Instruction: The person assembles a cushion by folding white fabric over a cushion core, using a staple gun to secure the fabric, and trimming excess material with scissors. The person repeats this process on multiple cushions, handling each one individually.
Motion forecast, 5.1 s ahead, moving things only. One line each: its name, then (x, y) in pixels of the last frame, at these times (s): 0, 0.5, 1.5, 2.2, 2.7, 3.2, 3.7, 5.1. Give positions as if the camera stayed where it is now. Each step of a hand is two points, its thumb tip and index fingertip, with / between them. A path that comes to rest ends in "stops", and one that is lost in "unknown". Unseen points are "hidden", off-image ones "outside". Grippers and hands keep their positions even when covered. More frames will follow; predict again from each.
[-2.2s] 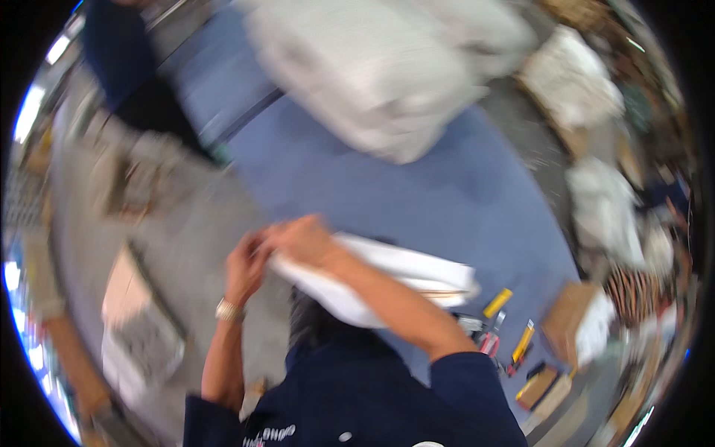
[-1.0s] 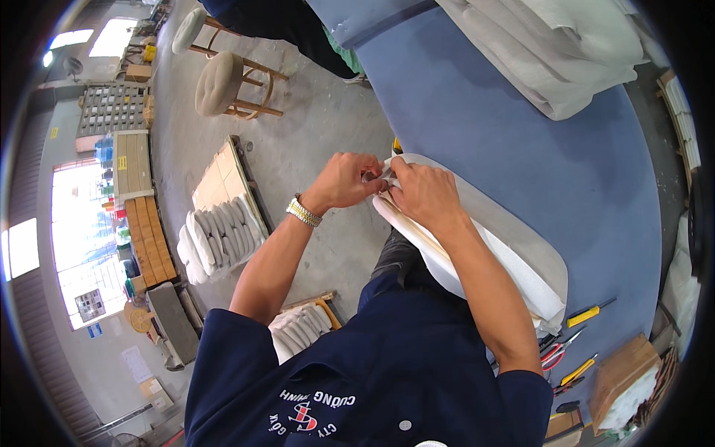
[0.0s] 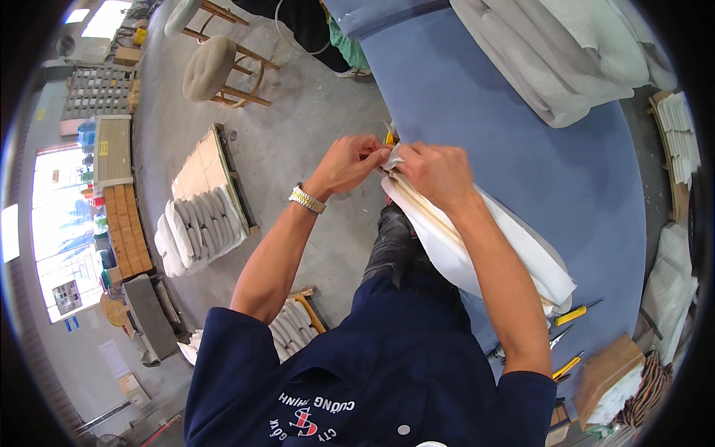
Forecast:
cushion with grey and white fabric cover: (487, 239) (493, 223) (481, 204) (481, 223) (480, 239) (485, 238) (483, 241) (472, 236)
left hand: (388, 154)/(382, 159) (392, 151)/(403, 141) (415, 138)/(423, 121) (402, 160)/(407, 143) (404, 177)/(399, 160) (389, 171)/(387, 165) (389, 170)/(390, 160) (387, 164)/(388, 149)
right hand: (401, 164)/(409, 161) (412, 150)/(419, 146) (435, 129)/(433, 127) (414, 154)/(419, 149) (412, 177)/(415, 156) (408, 177)/(414, 160) (403, 172)/(408, 162) (407, 166)/(411, 166)

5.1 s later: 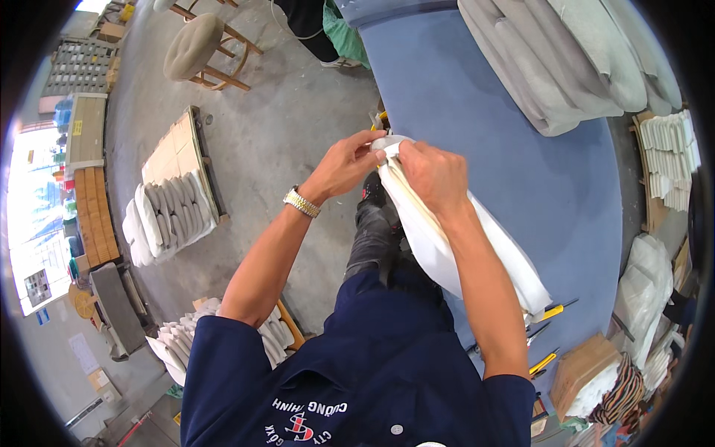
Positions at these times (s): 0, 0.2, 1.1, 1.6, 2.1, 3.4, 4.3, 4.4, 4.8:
cushion with grey and white fabric cover: (465, 230) (465, 226) (504, 244) (515, 252) (503, 237) (487, 220) (479, 216) stops
red and white handled scissors: (533, 337) (533, 337) (533, 337) (533, 337) (533, 337) (525, 347) (471, 225) stops
left hand: (384, 152)/(383, 137) (380, 148)/(381, 138) (472, 123)/(471, 150) (476, 133)/(469, 167) (424, 120)/(430, 138) (397, 140)/(415, 161) (416, 139)/(432, 160) stops
right hand: (405, 156)/(409, 156) (403, 155)/(406, 155) (484, 177)/(489, 156) (493, 180)/(494, 172) (476, 173)/(482, 160) (527, 339)/(527, 343) (445, 251)/(488, 247) (445, 250)/(487, 245) (442, 244)/(486, 235)

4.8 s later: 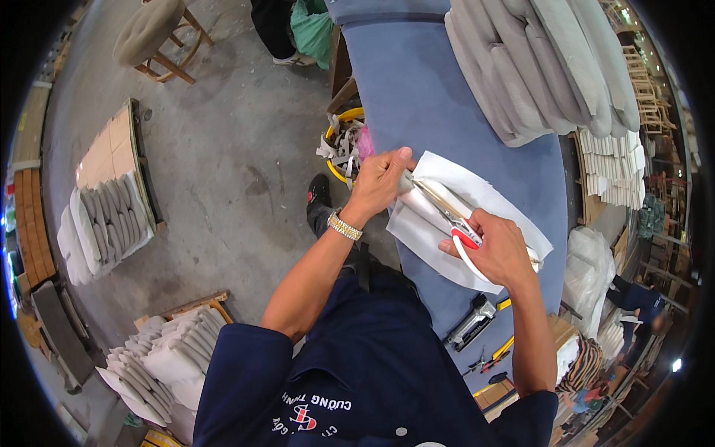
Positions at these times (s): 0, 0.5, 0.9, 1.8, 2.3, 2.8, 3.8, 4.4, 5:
cushion with grey and white fabric cover: (467, 221) (468, 221) (467, 219) (469, 224) (473, 242) (467, 220) (460, 220) (461, 225) (463, 226)
red and white handled scissors: (454, 225) (450, 225) (449, 224) (464, 234) (486, 338) (484, 339) (480, 343) stops
left hand: (409, 150)/(414, 171) (401, 152)/(410, 172) (402, 151)/(410, 173) (400, 154)/(402, 173) (409, 153)/(414, 175) (433, 103)/(431, 134) (417, 116)/(417, 142) (409, 118)/(412, 143) (389, 131)/(404, 138)
right hand: (440, 248)/(474, 237) (432, 246)/(470, 237) (430, 240)/(469, 230) (455, 254)/(482, 237) (491, 331)/(493, 338) (464, 171)/(475, 144) (426, 144)/(435, 143) (426, 156)/(432, 147) (410, 161)/(411, 157)

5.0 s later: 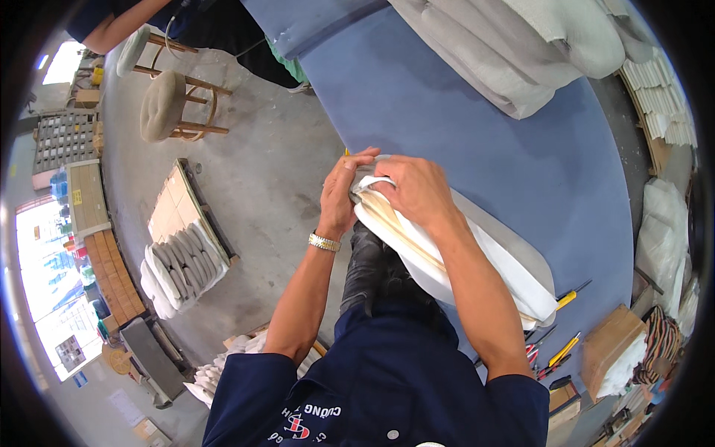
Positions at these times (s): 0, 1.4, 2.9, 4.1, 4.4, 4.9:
cushion with grey and white fabric cover: (460, 240) (448, 243) (477, 203) (483, 190) (477, 197) (475, 195)
left hand: (351, 161)/(373, 159) (362, 161)/(381, 140) (397, 178)/(415, 166) (398, 234)/(410, 192) (400, 251)/(409, 204) (392, 233)/(403, 199)
right hand: (381, 185)/(382, 179) (385, 194)/(384, 165) (422, 198)/(419, 189) (410, 243)/(419, 242) (415, 227)/(417, 252) (413, 228)/(402, 240)

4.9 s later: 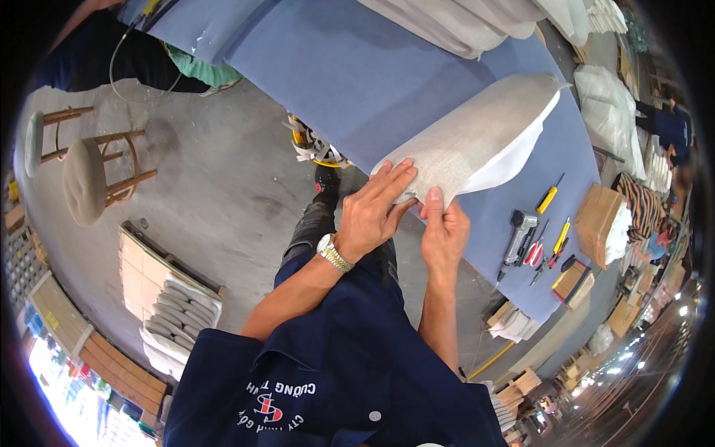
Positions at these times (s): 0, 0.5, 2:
left hand: (408, 201)/(412, 168) (391, 200)/(393, 169) (392, 213)/(397, 171)
right hand: (432, 190)/(420, 204) (405, 190)/(401, 183) (403, 206)/(406, 196)

